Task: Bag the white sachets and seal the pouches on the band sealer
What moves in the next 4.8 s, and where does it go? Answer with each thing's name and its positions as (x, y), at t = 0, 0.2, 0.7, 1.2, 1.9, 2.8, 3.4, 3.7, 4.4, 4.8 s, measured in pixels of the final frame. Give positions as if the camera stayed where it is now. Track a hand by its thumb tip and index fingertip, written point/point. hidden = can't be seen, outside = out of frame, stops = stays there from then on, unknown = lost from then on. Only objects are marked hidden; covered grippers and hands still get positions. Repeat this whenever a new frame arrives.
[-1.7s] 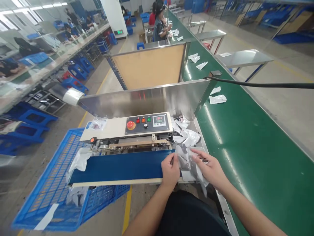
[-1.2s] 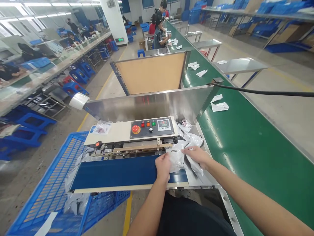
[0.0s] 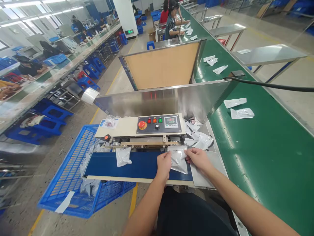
white plastic pouch: (178, 159) (191, 165) (168, 157) (168, 157) (168, 157) hidden hidden hidden hidden hidden
white plastic pouch: (203, 140) (203, 140) (199, 139) (204, 136) (190, 158) (147, 156) (147, 156) (147, 156) hidden hidden
white plastic pouch: hidden hidden hidden hidden hidden (199, 146) (199, 162) (196, 166) (162, 157) (162, 157)
white plastic pouch: hidden hidden hidden hidden hidden (190, 142) (190, 142) (190, 142) (187, 144) (197, 144)
left hand: (174, 150)/(173, 159) (183, 154)/(180, 164) (157, 154)/(155, 153) (188, 157)/(188, 151) (182, 149)/(184, 155) (150, 165)/(152, 162) (193, 158)/(197, 166) (188, 159)/(188, 173) (147, 162)/(148, 158) (179, 160)/(180, 152)
right hand: (183, 151)/(187, 156) (195, 156)/(199, 160) (197, 136)/(199, 135) (211, 135)/(213, 137) (195, 147)/(199, 154) (199, 142)/(206, 144) (207, 164)/(204, 158) (203, 163)/(205, 172) (192, 147)/(191, 146) (201, 145)/(203, 148)

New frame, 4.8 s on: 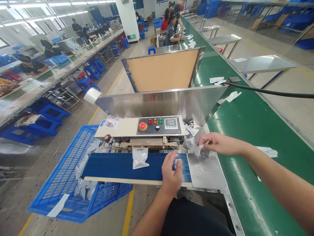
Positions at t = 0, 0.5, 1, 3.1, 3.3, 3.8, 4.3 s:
white plastic pouch: (197, 144) (196, 165) (185, 158) (92, 152) hidden hidden hidden
white plastic pouch: hidden hidden hidden (145, 157) (135, 158) stops
white plastic pouch: hidden hidden hidden hidden (198, 139) (198, 167) (175, 155)
left hand: (179, 160)/(179, 153) (187, 158)/(190, 169) (176, 147)/(177, 158) (146, 169)/(148, 166) (168, 165)/(169, 162) (188, 158)/(191, 168) (169, 149)/(171, 153)
right hand: (201, 146)/(202, 148) (204, 156)/(198, 153) unknown

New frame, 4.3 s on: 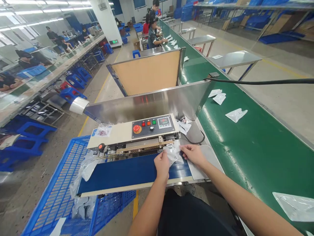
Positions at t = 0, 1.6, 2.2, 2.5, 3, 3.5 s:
white plastic pouch: (173, 153) (95, 177) hidden hidden hidden hidden
white plastic pouch: (297, 207) (218, 168) (189, 162) (179, 157) (151, 163) (151, 163)
white plastic pouch: hidden (243, 185) (214, 177) (202, 171) (194, 168) (188, 168)
left hand: (167, 149)/(169, 152) (199, 175)/(193, 164) (180, 152)/(178, 163) (171, 149)/(171, 160) (169, 164)/(168, 158) (181, 160)/(183, 163)
right hand: (180, 146)/(182, 151) (228, 173)/(225, 174) (193, 152)/(196, 160) (181, 150)/(185, 157) (186, 148)/(180, 153) unknown

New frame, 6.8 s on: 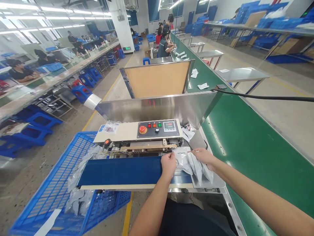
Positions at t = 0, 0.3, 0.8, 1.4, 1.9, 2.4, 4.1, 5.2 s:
white plastic pouch: (182, 159) (167, 161) (144, 162) (144, 162) (144, 162) hidden hidden hidden
white plastic pouch: (196, 168) (193, 171) (188, 168) (178, 158) (152, 161) (152, 161) hidden hidden
white plastic pouch: (208, 172) (204, 179) (211, 185) (201, 170) (182, 164) (189, 160) hidden hidden
left hand: (175, 150)/(174, 160) (162, 159)/(162, 158) (180, 161)/(185, 169) (170, 151)/(171, 155) (176, 160)/(179, 161) (182, 154)/(182, 158) unknown
right hand: (186, 152)/(190, 155) (185, 151)/(187, 157) (190, 161)/(190, 163) (186, 151)/(187, 154) (189, 153)/(183, 151) (194, 154)/(196, 159) unknown

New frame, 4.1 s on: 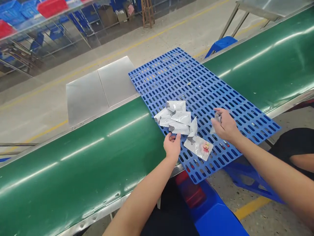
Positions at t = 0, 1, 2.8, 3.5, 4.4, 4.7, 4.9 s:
bunch of white pouches: (175, 119) (169, 120) outside stops
left hand: (179, 133)/(171, 132) (162, 120)/(161, 121) outside unknown

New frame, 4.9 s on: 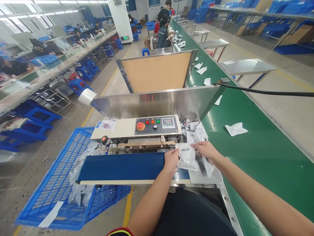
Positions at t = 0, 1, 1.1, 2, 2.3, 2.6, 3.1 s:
white plastic pouch: (187, 157) (136, 157) (136, 157) (136, 157) (136, 157) hidden hidden
white plastic pouch: (208, 166) (185, 163) (188, 163) (152, 156) stops
white plastic pouch: hidden hidden hidden (189, 136) (196, 152) (191, 158) (164, 156)
left hand: (182, 146)/(181, 152) (180, 155)/(185, 160) (182, 153)/(184, 163) (180, 156)/(178, 152) (194, 151)/(196, 158) (185, 150)/(184, 161) (150, 159)/(150, 158)
right hand: (189, 144)/(196, 149) (187, 158)/(187, 158) (191, 156)/(192, 159) (192, 136)/(197, 140) (204, 150)/(201, 152) (195, 151)/(199, 158) (200, 131)/(203, 131)

